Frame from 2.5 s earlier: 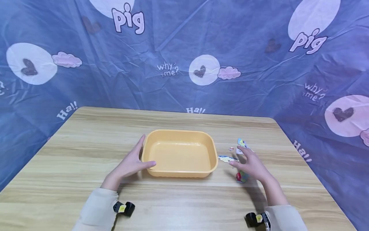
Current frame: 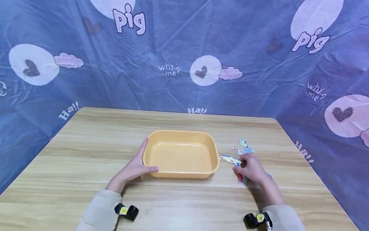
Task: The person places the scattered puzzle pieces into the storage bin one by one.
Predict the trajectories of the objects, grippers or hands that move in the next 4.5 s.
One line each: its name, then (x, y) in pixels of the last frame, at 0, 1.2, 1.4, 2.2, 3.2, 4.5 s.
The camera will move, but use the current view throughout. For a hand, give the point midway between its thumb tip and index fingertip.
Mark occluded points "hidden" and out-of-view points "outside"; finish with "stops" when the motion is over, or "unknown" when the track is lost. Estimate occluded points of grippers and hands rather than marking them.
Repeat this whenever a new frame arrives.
long white, yellow and blue puzzle piece: (231, 159) (233, 151) (233, 151) (234, 143) (212, 134) (177, 135)
right hand: (241, 166) (244, 158) (245, 157) (244, 149) (222, 140) (187, 139)

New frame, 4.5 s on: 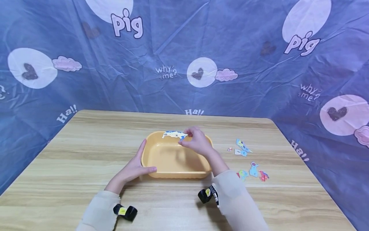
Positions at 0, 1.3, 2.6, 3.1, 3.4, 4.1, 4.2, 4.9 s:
long white, yellow and blue puzzle piece: (175, 135) (162, 141) (163, 148) stops
right hand: (185, 139) (171, 145) (171, 149) (171, 148) (171, 146) (178, 136) (180, 134) (199, 132)

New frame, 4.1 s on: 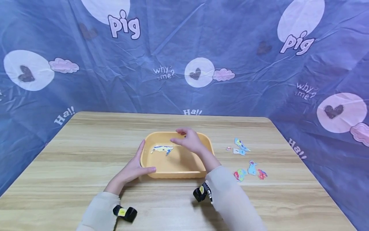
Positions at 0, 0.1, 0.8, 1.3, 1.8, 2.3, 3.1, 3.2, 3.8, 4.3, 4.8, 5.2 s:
right hand: (176, 136) (178, 134) (198, 131) (222, 136) (238, 150) (246, 158) (248, 175) stops

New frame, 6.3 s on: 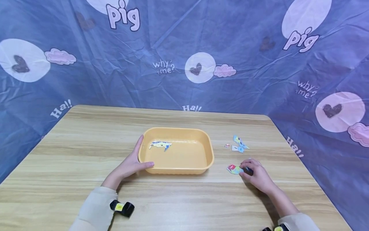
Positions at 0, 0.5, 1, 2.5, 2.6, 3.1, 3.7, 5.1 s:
red, green and blue puzzle piece: (235, 169) (236, 166) (237, 162) (222, 135) (218, 133) (207, 127) (190, 126) (179, 135)
right hand: (245, 172) (246, 170) (248, 166) (230, 137) (227, 135) (216, 129) (199, 127) (186, 137)

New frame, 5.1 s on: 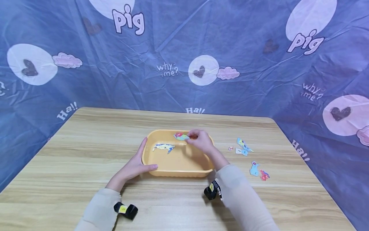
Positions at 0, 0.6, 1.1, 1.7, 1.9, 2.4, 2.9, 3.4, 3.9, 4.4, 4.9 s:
red, green and blue puzzle piece: (182, 137) (182, 142) (183, 144) (183, 146) (183, 146) (183, 148) stops
right hand: (190, 139) (189, 145) (190, 146) (191, 148) (191, 148) (191, 148) (190, 144) (189, 141) (194, 138) (204, 135) (228, 136)

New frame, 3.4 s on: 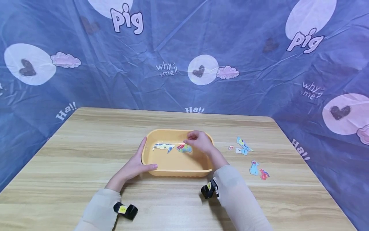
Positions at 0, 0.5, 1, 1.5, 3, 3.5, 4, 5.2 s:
right hand: (189, 140) (194, 137) (204, 134) (228, 136) (241, 146) (237, 148) (235, 149) (236, 144)

